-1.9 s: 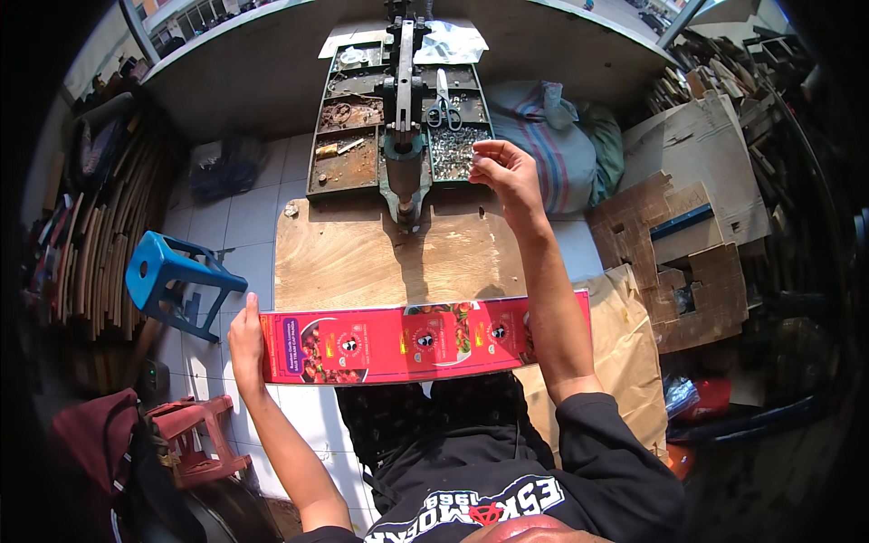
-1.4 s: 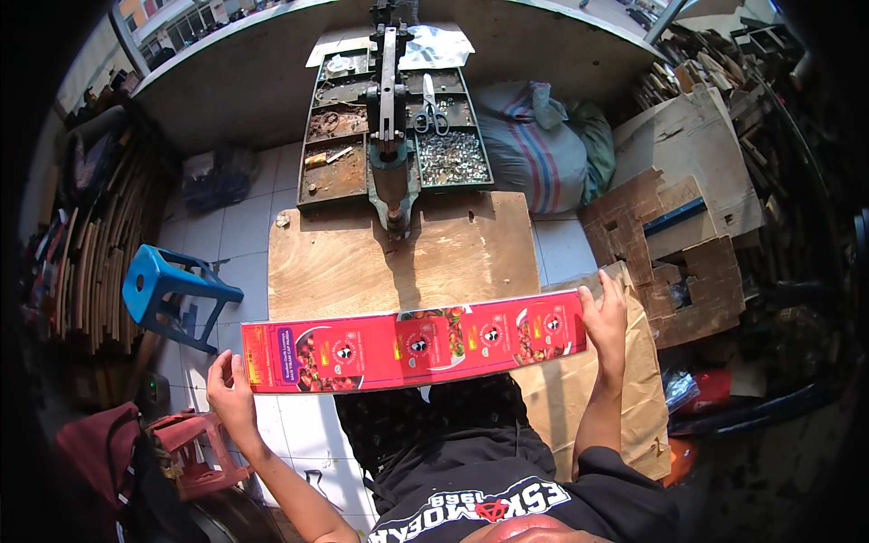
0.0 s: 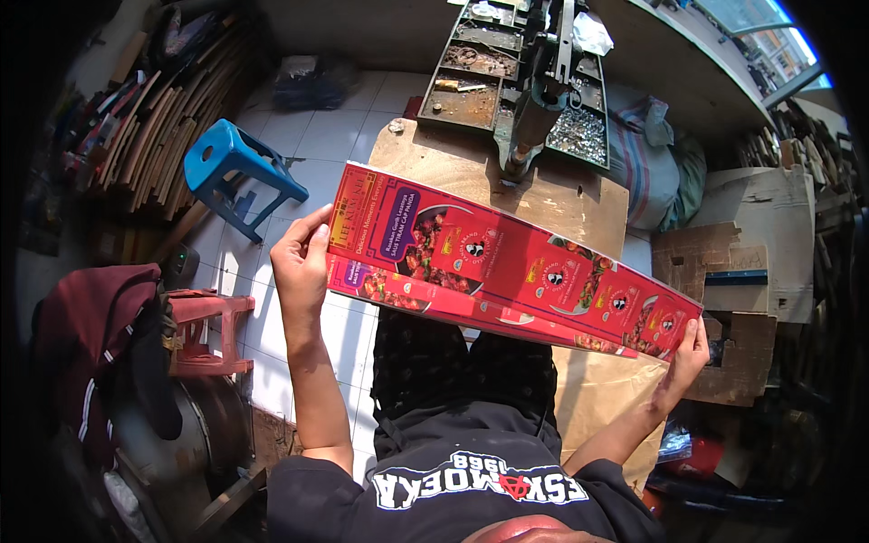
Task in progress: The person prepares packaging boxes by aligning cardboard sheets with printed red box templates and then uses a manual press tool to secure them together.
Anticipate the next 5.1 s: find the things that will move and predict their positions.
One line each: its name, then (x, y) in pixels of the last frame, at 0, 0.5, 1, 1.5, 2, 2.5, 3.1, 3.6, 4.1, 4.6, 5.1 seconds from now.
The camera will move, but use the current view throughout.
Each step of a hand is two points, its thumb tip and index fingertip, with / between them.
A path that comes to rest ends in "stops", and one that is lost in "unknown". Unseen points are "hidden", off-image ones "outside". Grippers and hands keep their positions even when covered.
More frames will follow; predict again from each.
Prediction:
long red printed strip with grey cardboard backing: (523, 266) (523, 262) (525, 255) (512, 218) (524, 226) (533, 233) (520, 230) (506, 219) (510, 221) (520, 231) (515, 227)
left hand: (322, 226)/(331, 208) (329, 241)/(339, 207) (335, 227)/(329, 195) (284, 188)/(280, 177) (286, 193)/(279, 180) (319, 195)/(314, 177) (297, 198)/(293, 184) (266, 218)/(261, 207) (266, 217)/(260, 206) (271, 217)/(266, 206) (265, 214)/(285, 196)
right hand: (693, 319)/(695, 310) (697, 320)/(697, 311) (692, 322)/(692, 309) (668, 303)/(678, 280) (695, 305)/(679, 281) (692, 322)/(686, 303) (660, 318)/(681, 291) (657, 307)/(652, 290) (658, 312)/(647, 310) (665, 335)/(665, 323) (676, 338)/(682, 326)

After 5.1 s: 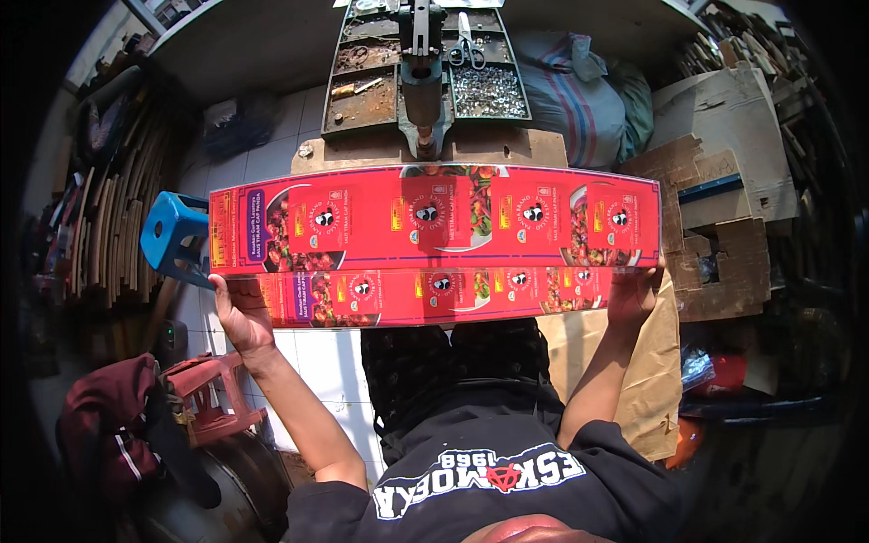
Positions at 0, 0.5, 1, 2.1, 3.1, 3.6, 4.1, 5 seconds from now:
long red printed strip with grey cardboard backing: (434, 214) (436, 223) (416, 261) (420, 270) (522, 257) (627, 244) (517, 252) (490, 245)
left hand: (209, 280)/(222, 255) (207, 294)/(216, 268) (186, 337)/(188, 295) (259, 260)/(236, 237) (417, 243)/(417, 208) (405, 233)/(413, 228) (397, 151)/(420, 161) (391, 171)/(396, 166)
right hand: (653, 273)/(657, 259) (661, 267)/(652, 257) (660, 271)/(645, 244) (646, 319)/(654, 272) (575, 305)/(570, 264) (633, 278)/(582, 254) (572, 289)/(576, 252) (548, 284)/(544, 247)

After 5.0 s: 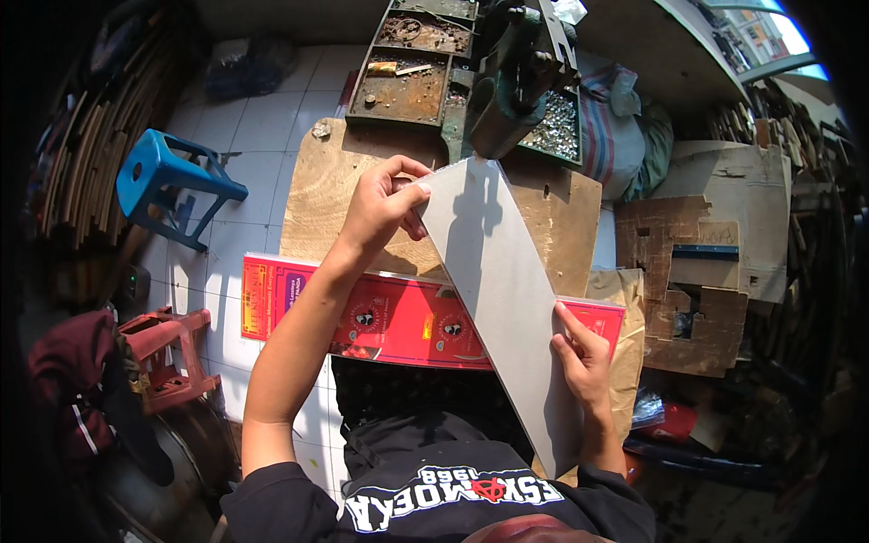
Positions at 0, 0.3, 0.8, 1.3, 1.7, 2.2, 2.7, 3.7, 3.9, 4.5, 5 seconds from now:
long red printed strip with grey cardboard backing: (512, 296) (511, 293) (512, 295) (513, 294) (511, 296) (512, 298) (508, 303) (487, 339) (487, 341) (480, 336) (481, 336)
left hand: (425, 187)/(430, 180) (424, 187)/(428, 179) (426, 188)/(429, 181) (431, 185)/(434, 179) (430, 185)/(433, 179) (432, 176)/(426, 186) (428, 180)/(425, 188) (383, 233)/(390, 244) (385, 237)/(391, 247) stops
right hand: (554, 340)/(560, 304) (554, 338)/(559, 304) (555, 337)/(561, 301) (556, 336)/(562, 303) (556, 336)/(561, 303) (554, 330)/(559, 297) (552, 331)/(557, 298) (554, 124)/(551, 115) (558, 115)/(551, 111) (531, 119)/(527, 124) (485, 151)/(487, 159)

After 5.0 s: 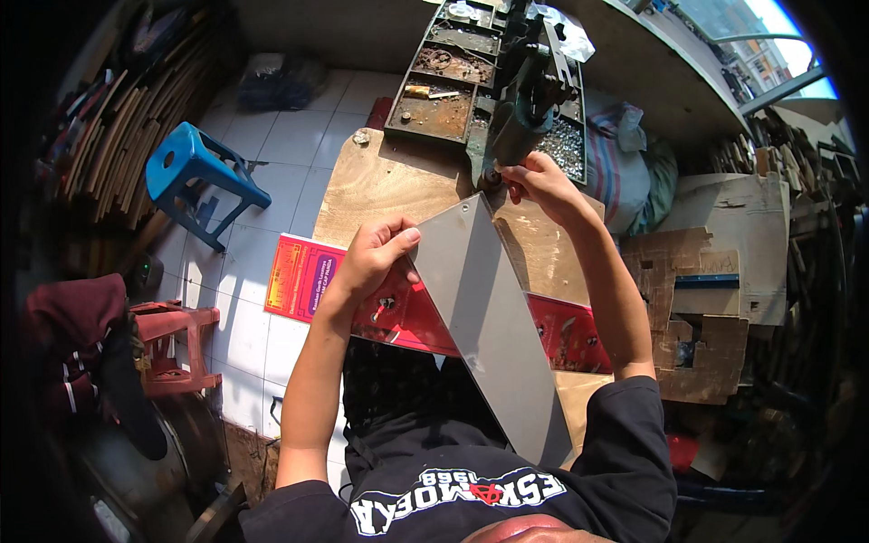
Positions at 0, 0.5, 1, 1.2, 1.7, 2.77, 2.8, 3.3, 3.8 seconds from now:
long red printed strip with grey cardboard backing: (492, 326) (492, 327) (492, 330) (494, 326) (496, 331) (544, 301) (543, 299) (537, 290) (537, 290)
left hand: (416, 231)/(421, 241) (417, 231)/(421, 242) (417, 231)/(421, 241) (422, 230)/(428, 239) (414, 229)/(420, 236) (485, 195)/(484, 191) (482, 194)/(482, 187) (481, 194)/(475, 176) (481, 193)/(475, 176)
right hand: (500, 168)/(502, 175) (495, 168)/(500, 176) (538, 172)/(540, 175) (716, 346)/(701, 331) (730, 518)/(719, 502) (571, 330)/(585, 290) (570, 328)/(584, 289) (569, 321)/(578, 286) (569, 320)/(578, 285)

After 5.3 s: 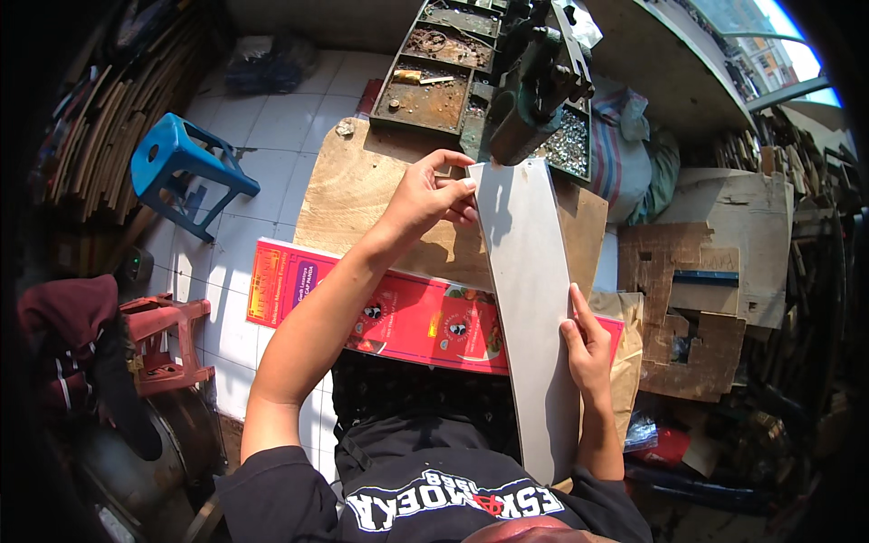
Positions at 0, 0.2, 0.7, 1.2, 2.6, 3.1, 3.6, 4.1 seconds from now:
long red printed strip with grey cardboard backing: (534, 305) (532, 309) (542, 330) (555, 333) (563, 361) (529, 349) (470, 338) (469, 256)
left hand: (474, 182)/(473, 168) (476, 179)/(473, 164) (494, 204)/(496, 195) (472, 225)/(482, 191) (386, 321)/(405, 289) (372, 327)/(372, 296) (272, 317)/(275, 286) (289, 201)/(283, 187)
right hand: (566, 322)/(577, 287) (566, 322)/(576, 286) (576, 355)/(565, 340) (577, 467)/(547, 395) (586, 389)/(612, 360) (564, 384)/(578, 353) (556, 386)/(572, 334) (576, 334)/(581, 262)

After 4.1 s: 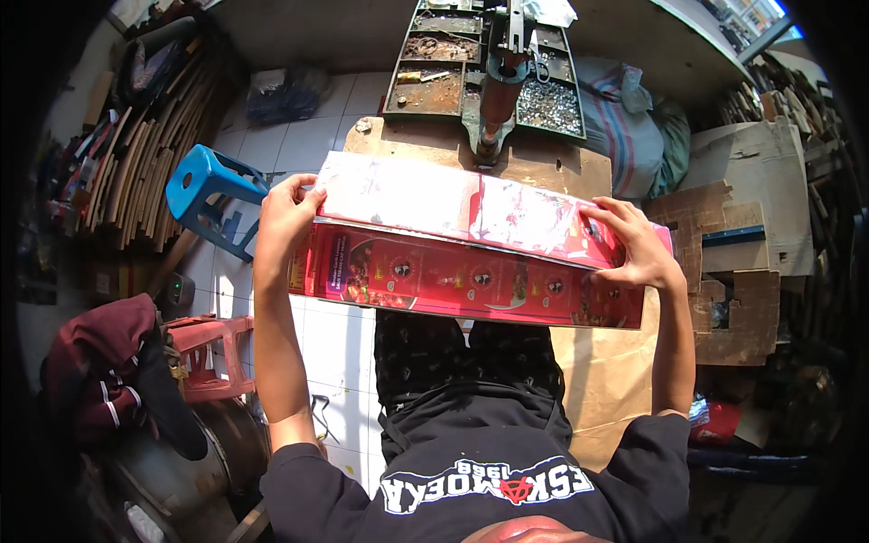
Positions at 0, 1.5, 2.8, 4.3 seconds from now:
left hand: (320, 190)/(314, 182) (421, 165)/(412, 146) stops
right hand: (596, 279)/(588, 210) (522, 210)/(535, 192) stops

